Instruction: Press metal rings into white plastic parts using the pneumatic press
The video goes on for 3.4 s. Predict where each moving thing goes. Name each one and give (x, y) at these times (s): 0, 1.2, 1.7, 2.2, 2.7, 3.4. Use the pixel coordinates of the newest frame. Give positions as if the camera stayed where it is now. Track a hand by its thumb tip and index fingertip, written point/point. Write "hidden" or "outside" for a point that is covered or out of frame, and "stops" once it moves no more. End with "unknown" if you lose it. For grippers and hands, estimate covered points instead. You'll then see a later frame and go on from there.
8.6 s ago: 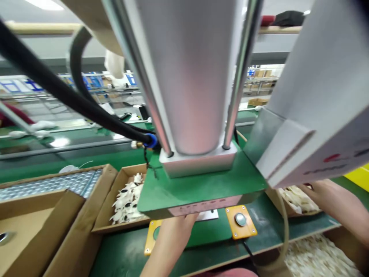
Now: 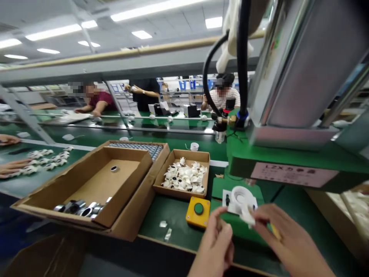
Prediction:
white plastic part: (247, 215) (243, 203) (243, 203) hidden hidden hidden
metal ring: hidden hidden hidden (213, 218) (276, 221) hidden

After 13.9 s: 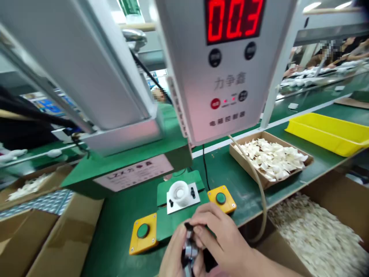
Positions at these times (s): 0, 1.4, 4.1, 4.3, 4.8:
bunch of metal rings: (189, 250) outside (164, 251) (158, 265) (161, 245)
white plastic part: hidden hidden (198, 186) (184, 194) (182, 195)
left hand: (186, 222)/(197, 244) (183, 269)/(193, 265) (158, 236)/(176, 224) (157, 238)/(168, 229) (156, 218)/(168, 215)
right hand: (201, 229)/(191, 222) (203, 264)/(200, 239) (200, 195)/(199, 189) (185, 200)/(181, 195) (186, 206)/(177, 197)

